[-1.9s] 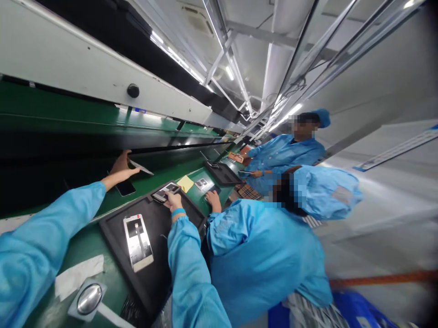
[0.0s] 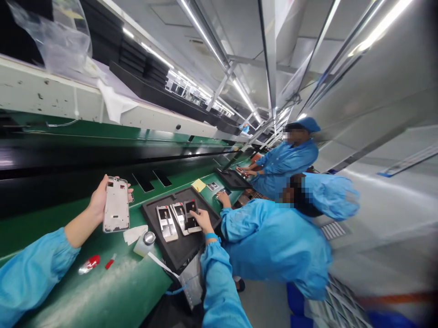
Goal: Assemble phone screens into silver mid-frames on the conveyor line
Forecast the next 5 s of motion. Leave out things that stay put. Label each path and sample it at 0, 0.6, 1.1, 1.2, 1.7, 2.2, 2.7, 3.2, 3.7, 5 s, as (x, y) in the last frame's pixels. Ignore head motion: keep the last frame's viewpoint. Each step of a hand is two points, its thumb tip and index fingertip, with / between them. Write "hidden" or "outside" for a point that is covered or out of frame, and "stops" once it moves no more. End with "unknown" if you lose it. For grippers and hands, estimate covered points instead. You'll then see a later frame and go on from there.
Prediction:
silver phone mid-frame: (116, 204) (87, 290) (98, 258) (89, 243) outside (6, 282) (30, 243) (13, 236) (34, 234) (69, 266)
phone screen panel: (192, 215) (132, 215) (130, 219) (121, 216) (58, 169) (103, 214) (117, 228) (103, 249) (108, 245) (78, 262)
left hand: (108, 177)/(127, 180) (109, 235)/(132, 220) (101, 266)/(123, 231) (85, 250)/(111, 219) outside/(52, 172) (10, 205)/(90, 203) outside/(56, 182) outside/(23, 178) outside/(25, 190) (58, 213)/(97, 223)
right hand: (188, 205)/(189, 204) (142, 219)/(139, 206) (127, 217)/(128, 221) (130, 220)/(130, 226) (90, 262)/(92, 266) (107, 245)/(95, 229) (97, 276)/(105, 231) (82, 294)/(88, 245) (80, 289)/(93, 234) (103, 219)/(89, 229)

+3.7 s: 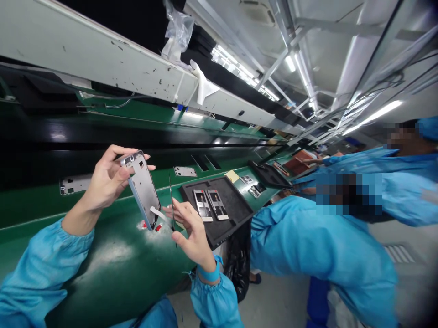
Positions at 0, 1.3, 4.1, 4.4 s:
silver phone mid-frame: (142, 189) (152, 217) (189, 167) hidden
phone screen panel: (172, 210) (155, 218) (197, 163) (197, 163)
silver phone mid-frame: (185, 171) (185, 171) (185, 171) (241, 161)
left hand: (130, 166)/(135, 155) (161, 175)/(176, 189) (209, 154)/(204, 152) (212, 165)/(210, 159)
right hand: (169, 234)/(169, 198) (184, 187)/(162, 194) (202, 210)/(209, 205) (204, 212)/(211, 207)

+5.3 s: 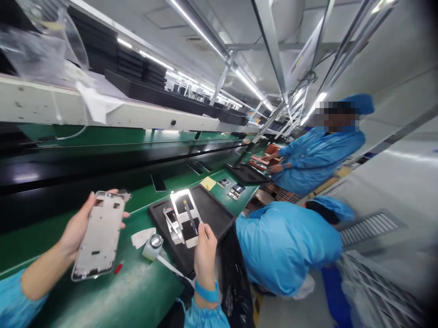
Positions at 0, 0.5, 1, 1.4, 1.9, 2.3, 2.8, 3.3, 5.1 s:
silver phone mid-frame: (99, 235) (121, 258) (144, 238) (108, 227) (94, 241) (105, 257) (104, 260) (111, 259) (87, 283)
phone screen panel: (187, 217) (117, 221) (119, 231) (72, 191) (83, 199) (110, 224) (131, 241) (142, 255) (140, 296)
left hand: (103, 194)/(119, 191) (85, 238)/(118, 220) (85, 263)/(115, 228) (37, 210)/(73, 187) (37, 201)/(77, 192) (52, 229)/(101, 213) outside/(37, 215) outside/(42, 209) unknown
right hand: (197, 222)/(190, 226) (118, 242)/(119, 221) (109, 221)/(112, 223) (108, 245)/(111, 251) (105, 253)/(107, 250) (121, 234)/(103, 247) (119, 260)/(90, 256) (96, 320)/(110, 258) (92, 312)/(88, 279)

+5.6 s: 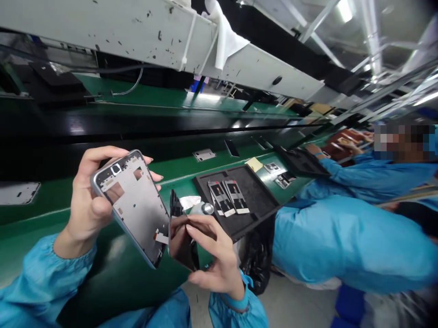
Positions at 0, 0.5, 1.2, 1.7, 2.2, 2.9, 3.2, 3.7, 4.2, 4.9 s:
silver phone mid-frame: (136, 208) (158, 206) (149, 201) (151, 204) (149, 211) (157, 217) (157, 216) (148, 235) (135, 257) (131, 203)
phone screen panel: (183, 235) (162, 196) (154, 193) (153, 200) (149, 211) (157, 217) (157, 216) (148, 235) (135, 257) (131, 203)
left hand: (98, 203)/(127, 155) (160, 192)/(161, 169) (150, 185)/(149, 162) (154, 181)/(154, 161) (133, 152)/(162, 166) (154, 161)/(177, 173) (158, 164)/(173, 174) (124, 181)/(176, 196) (100, 197)/(177, 206) (113, 145)/(139, 150)
right hand: (188, 283)/(186, 227) (154, 233)/(163, 189) (139, 228)/(150, 194) (142, 220)/(148, 195) (179, 194)/(171, 172) (176, 169)/(177, 203) (170, 169)/(175, 199) (181, 190)/(178, 221) unknown

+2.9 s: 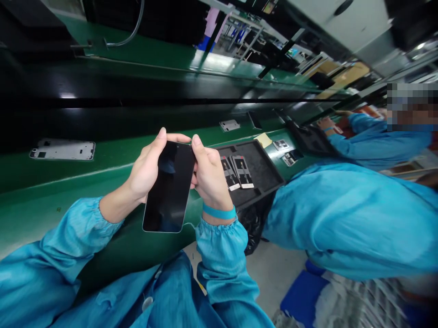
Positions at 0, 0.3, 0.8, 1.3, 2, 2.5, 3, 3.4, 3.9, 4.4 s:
silver phone mid-frame: (169, 187) (170, 185) (167, 203) (159, 225) (142, 170) (128, 157) (131, 157) (132, 163) (125, 162) (137, 163)
phone screen panel: (169, 187) (170, 185) (169, 201) (166, 218) (146, 170) (142, 156) (147, 155) (149, 159) stops
left hand: (167, 122)/(191, 139) (172, 125)/(187, 141) (140, 136)/(199, 161) (111, 153)/(202, 171) (117, 94)/(149, 106) (88, 90)/(126, 88) (91, 95)/(125, 93) (86, 95)/(127, 94) (75, 95)/(118, 92) (81, 95)/(131, 97)
right hand: (194, 132)/(191, 173) (187, 132)/(188, 169) (206, 154)/(193, 190) unknown

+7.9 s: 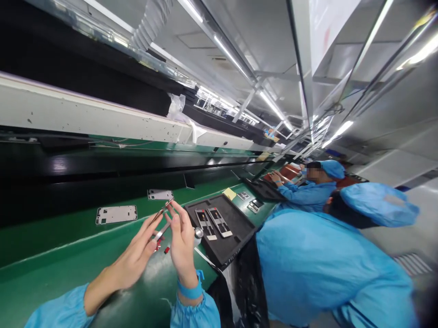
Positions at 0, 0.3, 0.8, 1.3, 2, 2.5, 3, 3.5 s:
silver phone mid-frame: (156, 235) (157, 242) (127, 238) (126, 271) (123, 260) (117, 223) (120, 225) (121, 228)
phone screen panel: (164, 214) (166, 222) (143, 198) (156, 221) (184, 223) (154, 236) (141, 224) (136, 226)
left hand: (157, 238)/(164, 215) (157, 247)/(167, 220) (136, 209)/(148, 204) (120, 214)/(157, 215) (91, 211)/(136, 201) (83, 198)/(97, 178) (100, 205)/(112, 186) (115, 213)/(118, 191)
right hand: (176, 212)/(170, 202) (176, 207)/(171, 210) (171, 227)/(171, 235) (172, 227)/(159, 226) (182, 247)/(169, 227) (159, 269)/(153, 231) (142, 261)/(142, 216) (139, 263)/(138, 221)

